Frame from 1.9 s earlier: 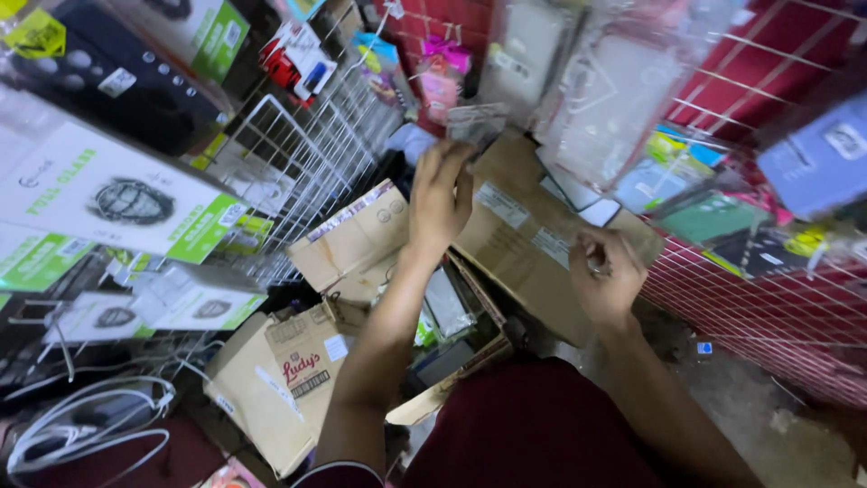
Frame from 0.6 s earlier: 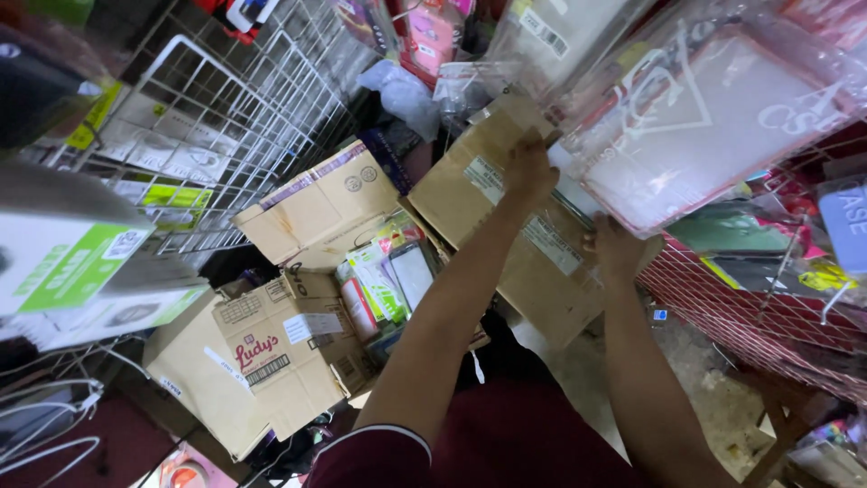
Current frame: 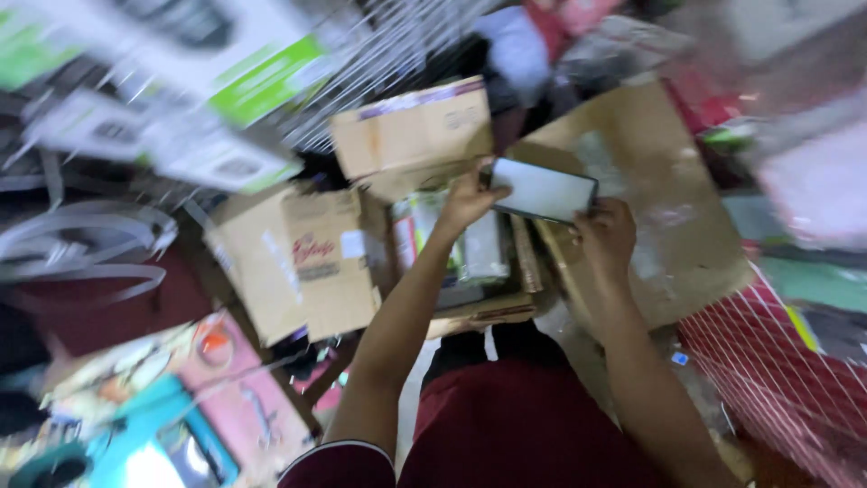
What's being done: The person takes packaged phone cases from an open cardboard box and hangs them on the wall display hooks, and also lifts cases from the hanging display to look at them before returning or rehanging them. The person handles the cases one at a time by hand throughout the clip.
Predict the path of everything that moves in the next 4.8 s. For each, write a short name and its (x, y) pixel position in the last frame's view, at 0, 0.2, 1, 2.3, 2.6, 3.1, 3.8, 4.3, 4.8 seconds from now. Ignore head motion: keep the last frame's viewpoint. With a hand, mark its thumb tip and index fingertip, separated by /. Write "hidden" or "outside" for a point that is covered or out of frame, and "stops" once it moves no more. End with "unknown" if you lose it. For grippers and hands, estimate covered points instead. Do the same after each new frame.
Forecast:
black-rimmed phone case: (542, 191) (469, 215) (440, 300) (445, 309) stops
clear bagged phone case with barcode label: (795, 12) (795, 12) (795, 12) (795, 12) (795, 12) (795, 12) (819, 26) (803, 27) (637, 76)
left hand: (510, 190)/(493, 159) (432, 221)/(418, 200) (414, 288)/(427, 271) (653, 73)/(660, 16) outside outside outside outside outside
right hand: (580, 213)/(594, 202) (506, 223)/(518, 209) (472, 299)/(472, 281) (627, 241)/(647, 216) (670, 263)/(693, 238) (670, 264)/(691, 241) (663, 266)/(681, 240) (644, 258)/(661, 231) (598, 231)/(639, 190)

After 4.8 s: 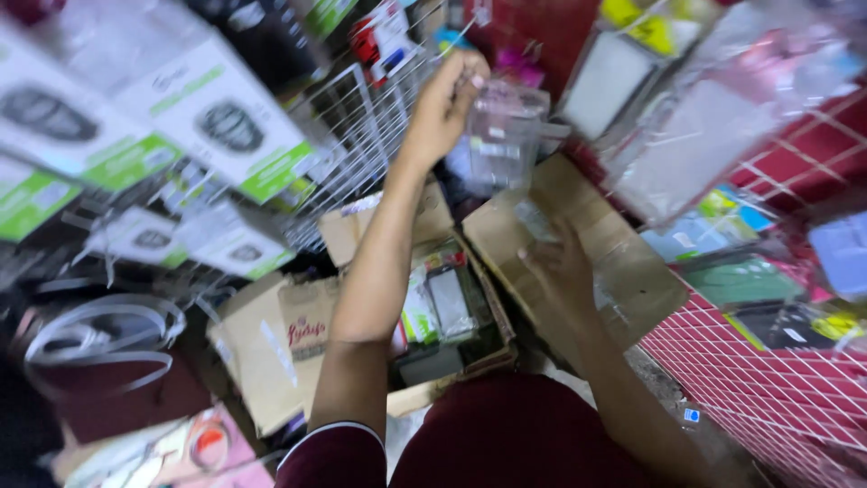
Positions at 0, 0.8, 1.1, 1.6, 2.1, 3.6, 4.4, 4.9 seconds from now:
clear bagged phone case with barcode label: (505, 136) (422, 344) (442, 367) (462, 363) stops
bagged black-rimmed case with yellow header: (450, 301) (450, 301) (450, 301) (456, 296) (461, 301) (561, 199) (596, 110) (619, 88)
left hand: (482, 81)/(482, 75) (385, 353)/(389, 330) (412, 373)/(415, 371) (427, 329)/(424, 321) (450, 316)/(442, 308) (537, 249)/(534, 215) (561, 142)/(562, 110) (590, 108)/(594, 82)
right hand: (523, 254)/(548, 218) (441, 337)/(441, 337) (449, 355)/(440, 341) (461, 312)/(464, 289) (466, 311)/(467, 295) (556, 263)/(573, 223) (574, 214)/(621, 164) (562, 275)/(578, 243)

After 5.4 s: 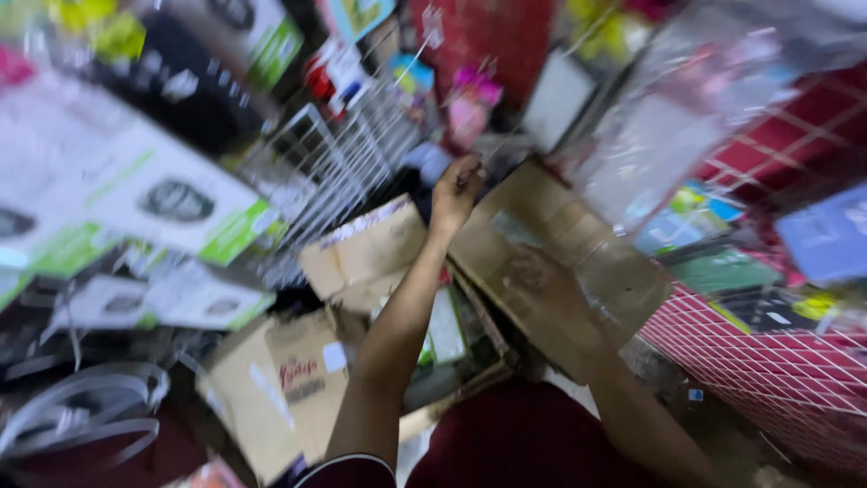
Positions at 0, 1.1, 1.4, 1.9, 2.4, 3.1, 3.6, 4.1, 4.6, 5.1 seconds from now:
green-rimmed case with red header: (446, 323) (440, 322) (412, 314) (396, 300) (396, 283) (422, 284) (420, 299) (453, 249) (523, 152) (529, 139)
left hand: (480, 174)/(477, 159) (432, 342)/(426, 338) (411, 334)/(410, 333) (394, 331)/(387, 323) (406, 347)/(392, 339) (425, 343)/(417, 328) (418, 357)/(412, 336) (431, 307)/(429, 282) (480, 193)/(480, 180) (485, 175)/(485, 161)
right hand: (507, 282)/(518, 249) (451, 335)/(456, 303) (432, 332)/(430, 315) (421, 336)/(425, 334) (427, 332)/(433, 326) (439, 345)/(444, 300) (461, 360)/(440, 318) (479, 315)/(475, 295) (519, 216)/(525, 205) (512, 219)/(522, 198)

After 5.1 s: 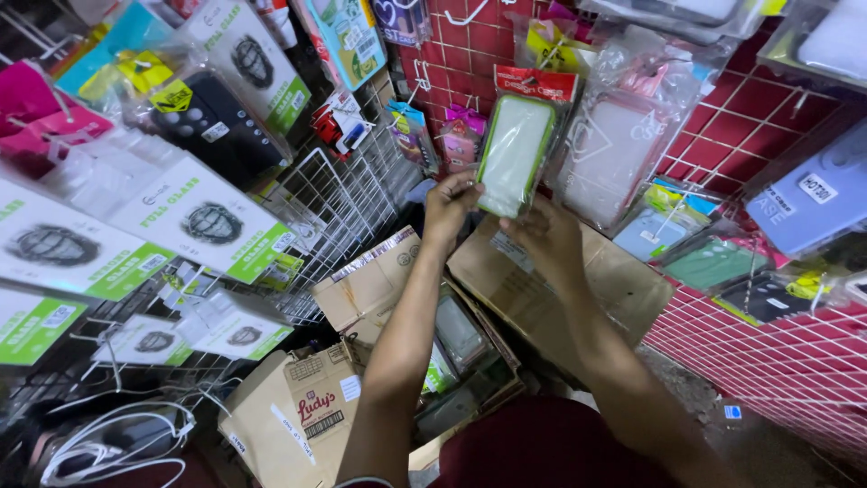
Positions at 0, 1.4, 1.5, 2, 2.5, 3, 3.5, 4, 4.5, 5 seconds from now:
green-rimmed case with red header: (516, 149) (532, 127) stops
bagged purple-rimmed phone case: hidden hidden hidden hidden (415, 338) (393, 338) (400, 297) (427, 284) (446, 282) (481, 252)
left hand: (480, 187)/(479, 175) (446, 215)/(446, 206) (433, 242)/(434, 234) (437, 350)/(436, 343) (432, 364)/(417, 353) (404, 360)/(390, 347) (399, 338)/(364, 319) (434, 335)/(418, 313) (452, 328)/(444, 315) (468, 305)/(466, 289)
right hand: (507, 221)/(514, 202) (481, 291)/(484, 273) (470, 296)/(471, 279) (469, 340)/(465, 333) (468, 354)/(463, 347) (430, 356)/(428, 343) (434, 315)/(420, 295) (447, 329)/(440, 288) (476, 324)/(472, 301) (509, 306)/(500, 283)

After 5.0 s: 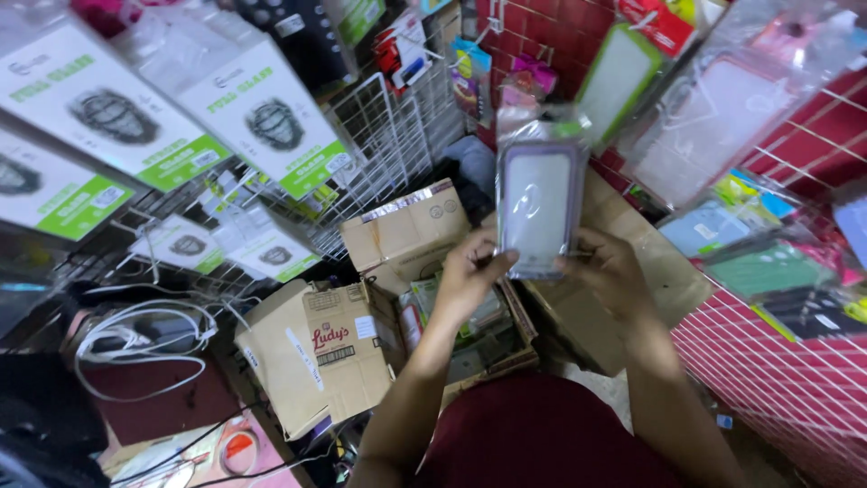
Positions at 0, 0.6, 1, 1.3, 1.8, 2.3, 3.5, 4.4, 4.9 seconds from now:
bagged purple-rimmed phone case: (538, 206) (741, 124) (754, 110) (730, 114) (727, 100) (618, 186) stops
white and green cable pack: hidden hidden hidden hidden hidden hidden (427, 282) (411, 268) (413, 284)
left hand: (515, 257)/(515, 241) (648, 182)/(651, 160) (651, 170)/(656, 146) (641, 172)/(645, 149) (638, 161)/(634, 130) (569, 174)/(559, 154) (444, 304)/(438, 297) (421, 294)/(416, 288) (420, 308)/(416, 300)
right hand: (556, 267)/(550, 242) (692, 219)/(708, 180) (700, 203)/(716, 166) (677, 204)/(695, 174) (680, 213)/(728, 182) (591, 231)/(608, 218) (476, 285)/(471, 274) (463, 279)/(459, 264) (441, 292)/(437, 287)

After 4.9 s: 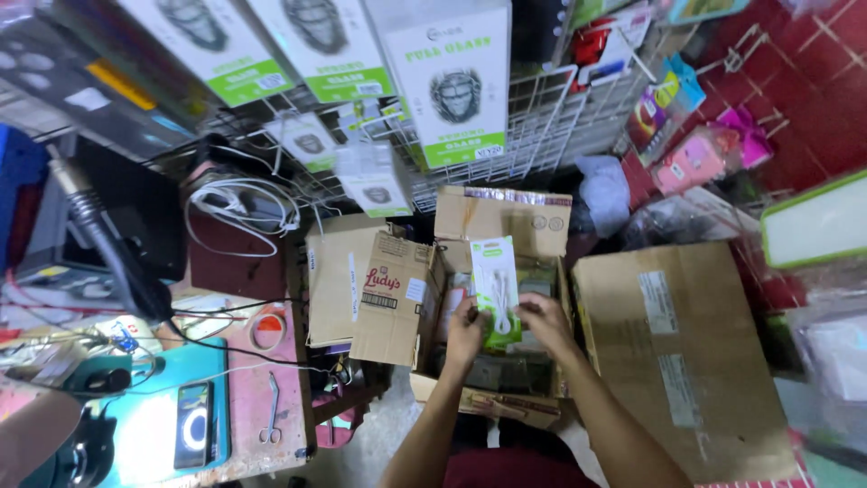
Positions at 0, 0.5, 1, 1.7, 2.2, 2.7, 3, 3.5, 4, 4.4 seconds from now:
white and green cable pack: (496, 287) (484, 288) (462, 280) (360, 256) (293, 215) (294, 165) (285, 132) stops
left hand: (489, 312)/(489, 302) (467, 318)/(463, 311) (437, 313)/(441, 308) (327, 294)/(327, 278) (258, 243)/(254, 230) (268, 189)/(269, 182) (262, 153)/(266, 153) (293, 207)/(256, 180) (443, 306)/(444, 294) (508, 330)/(502, 315)
right hand: (514, 308)/(512, 301) (503, 312)/(500, 304) (483, 308)/(483, 293) (379, 280)/(376, 272) (309, 236)/(307, 226) (313, 225)/(314, 193) (335, 260)/(333, 236) (436, 289)/(438, 268) (533, 313)/(536, 296) (541, 329)/(539, 317)

